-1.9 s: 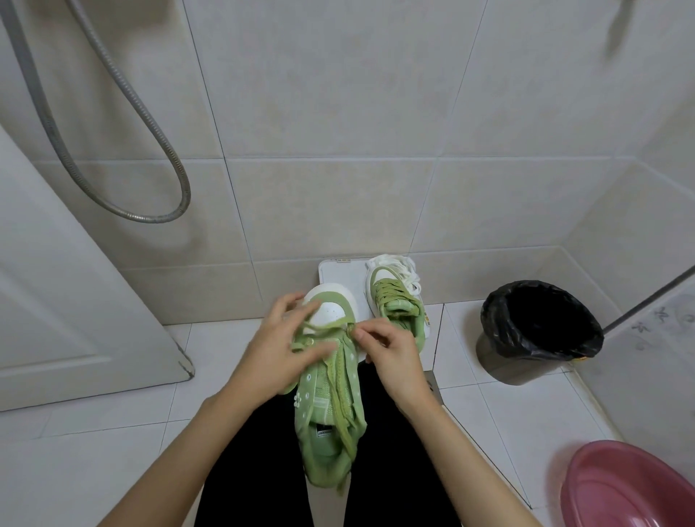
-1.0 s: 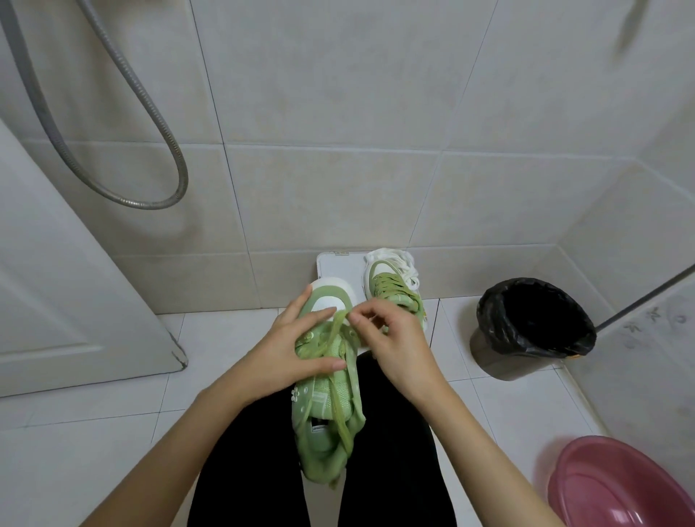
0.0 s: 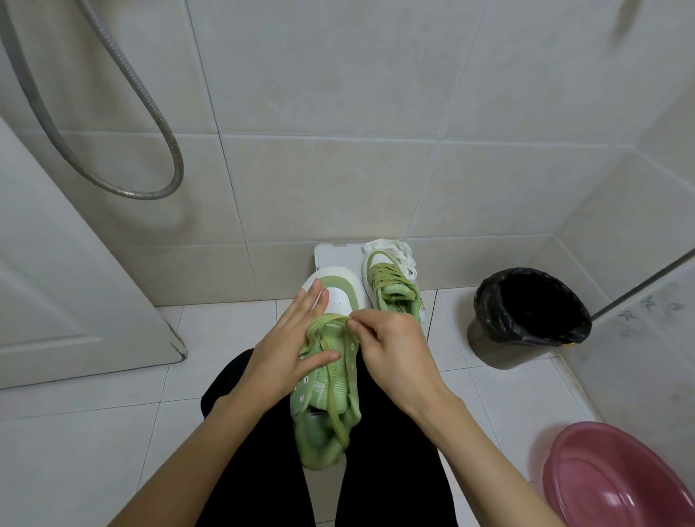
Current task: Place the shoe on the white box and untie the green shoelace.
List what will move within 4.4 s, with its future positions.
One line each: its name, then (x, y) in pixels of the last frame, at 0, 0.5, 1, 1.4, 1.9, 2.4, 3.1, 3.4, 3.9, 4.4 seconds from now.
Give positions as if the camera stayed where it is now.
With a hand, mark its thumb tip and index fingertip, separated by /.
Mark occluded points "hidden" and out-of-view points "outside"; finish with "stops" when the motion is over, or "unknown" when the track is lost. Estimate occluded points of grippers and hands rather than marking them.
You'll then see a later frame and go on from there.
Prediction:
green shoelace: (330, 342) (326, 327) (340, 330) (340, 329) (337, 325) (337, 329) (340, 320) stops
left hand: (343, 351)/(324, 284) (324, 302)/(329, 300) (337, 335)/(332, 287) (332, 326)/(333, 289) (328, 319)/(338, 276) (322, 319)/(328, 273) (335, 325)/(330, 328) (334, 321)/(335, 325) stops
right hand: (353, 318)/(354, 339) (343, 314)/(342, 287) (352, 321)/(345, 314) (352, 319)/(346, 316) (349, 314)/(345, 314) (354, 322)/(350, 326) (360, 323)/(352, 321) (356, 322)/(357, 322) (348, 314)/(345, 312) (344, 312)/(347, 320)

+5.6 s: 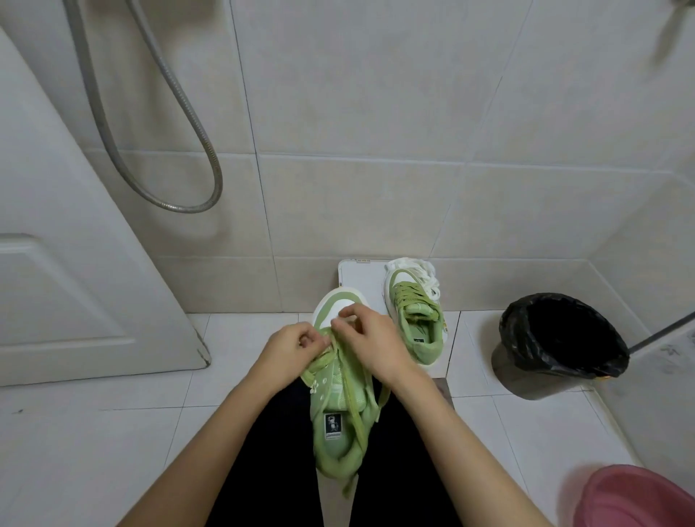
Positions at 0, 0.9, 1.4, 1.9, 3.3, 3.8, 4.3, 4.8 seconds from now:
green shoelace: (331, 364) (332, 375) (331, 379) (315, 363) (321, 375) (332, 380) (317, 368) (332, 386)
left hand: (331, 338)/(321, 347) (314, 319)/(311, 333) (322, 321)/(313, 335) (271, 308)/(271, 322) (312, 331)/(310, 322) (320, 333)/(310, 354) (280, 310)/(276, 319) (331, 331)/(335, 340)
right hand: (332, 319)/(336, 317) (333, 311)/(358, 284) (324, 318)/(359, 283) (329, 318)/(363, 287) stops

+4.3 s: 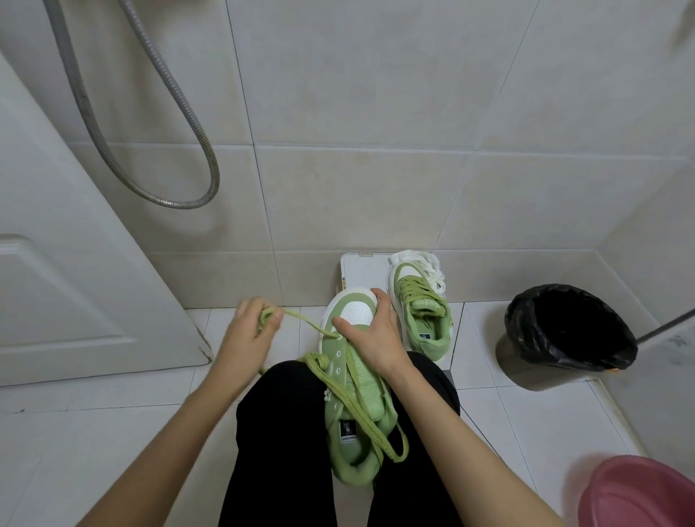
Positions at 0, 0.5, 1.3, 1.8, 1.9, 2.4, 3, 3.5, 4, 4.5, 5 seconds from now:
green shoelace: (324, 372) (340, 389) (330, 380) (344, 384) (340, 383) (328, 373) (337, 381) (328, 372) (343, 389) (334, 385) (334, 384)
left hand: (283, 312)/(279, 321) (337, 332)/(341, 342) (311, 336)/(288, 288) (332, 335)/(329, 353) (322, 335)/(319, 356) (297, 328)/(299, 318) (318, 326)/(314, 351) (288, 329)/(298, 339) (333, 331)/(324, 345) (321, 325)/(318, 341) (316, 325)/(324, 341)
right hand: (336, 318)/(369, 287) (336, 316)/(370, 286) (335, 316)/(368, 287) (336, 318)/(369, 288) (336, 318)/(369, 287) (338, 318)/(371, 285) (337, 317)/(370, 286) (339, 316)/(372, 285) (336, 317)/(369, 286) (346, 313)/(369, 284) (332, 343)/(332, 343)

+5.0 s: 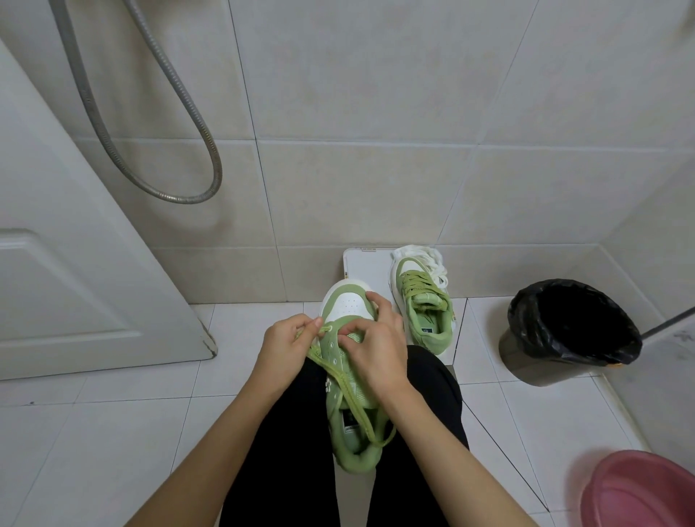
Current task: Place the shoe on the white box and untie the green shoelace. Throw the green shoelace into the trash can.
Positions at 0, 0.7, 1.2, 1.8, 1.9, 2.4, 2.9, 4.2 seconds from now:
green and white sneaker: (354, 377) (353, 374) (356, 378) (356, 381) (359, 381) (368, 324) (370, 286) (373, 275)
green shoelace: (336, 376) (337, 370) (342, 370) (344, 367) (345, 368) (358, 324) (336, 296) (525, 305)
left hand: (318, 318)/(326, 334) (311, 315)/(318, 332) (329, 325)/(327, 335) (317, 332)/(319, 338) (333, 336)/(327, 337) (363, 298)/(346, 283) (339, 263)/(334, 276) (522, 242)/(519, 257)
right hand: (333, 335)/(334, 336) (337, 329)/(347, 333) (336, 320)/(338, 328) (351, 338)/(371, 317) (344, 342)/(372, 313) (383, 293)/(394, 278) (387, 265)/(382, 266) (508, 304)/(509, 311)

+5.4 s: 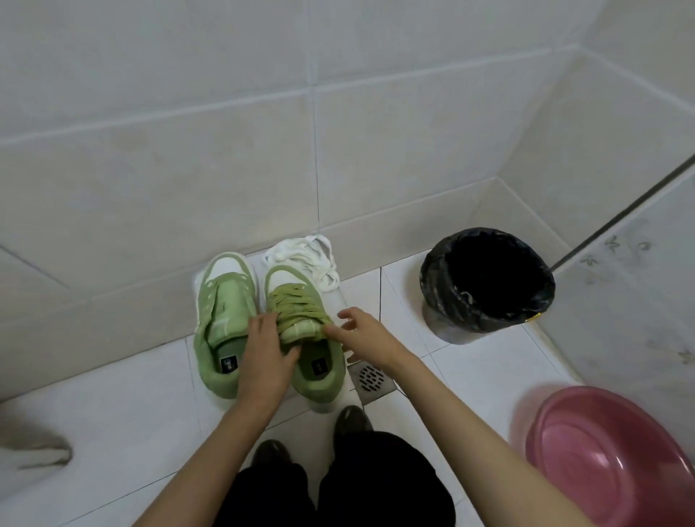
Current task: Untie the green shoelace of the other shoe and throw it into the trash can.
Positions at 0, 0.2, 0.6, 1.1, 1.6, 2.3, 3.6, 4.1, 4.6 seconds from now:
green and white sneaker: (305, 332) (304, 333) (292, 351) outside outside outside outside outside outside
green shoelace: (298, 305) (298, 305) (298, 305) (298, 305) (298, 305) (294, 403) (312, 376) (288, 388) (291, 416)
left hand: (300, 340)/(277, 309) (289, 342)/(279, 305) (263, 350)/(251, 301) (193, 523)/(180, 462) outside outside outside outside outside
right hand: (320, 325)/(336, 311) (321, 341)/(323, 316) (322, 360)/(322, 333) outside/(294, 490) outside outside (364, 520)/outside outside outside

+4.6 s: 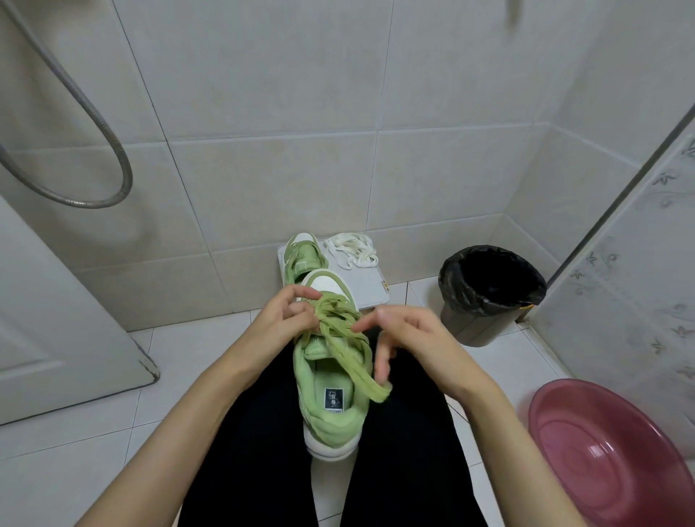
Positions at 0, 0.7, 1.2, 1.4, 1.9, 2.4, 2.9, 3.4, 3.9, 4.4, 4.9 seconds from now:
green shoelace: (340, 328) (331, 299) (338, 330) (333, 323) (345, 338) (341, 341) (338, 345) (340, 344) (340, 332) (331, 335) (349, 314)
left hand: (322, 318)/(324, 297) (301, 274)/(305, 291) (326, 335)/(330, 335) (314, 329)/(311, 322) (356, 359)/(348, 311) (343, 361)/(340, 321) (351, 354)/(344, 320) (345, 350)/(337, 319) (342, 349)/(335, 322) (319, 280)/(330, 292) (348, 309)/(337, 304)
right hand: (367, 311)/(352, 328) (375, 298)/(372, 288) (388, 293)/(387, 343) (342, 329)/(342, 328) (357, 331)/(365, 344) (360, 343)/(357, 338) (364, 340)/(365, 349) (362, 344)/(365, 347) (362, 290)/(359, 296) (346, 331)/(347, 332) (405, 242)/(405, 256)

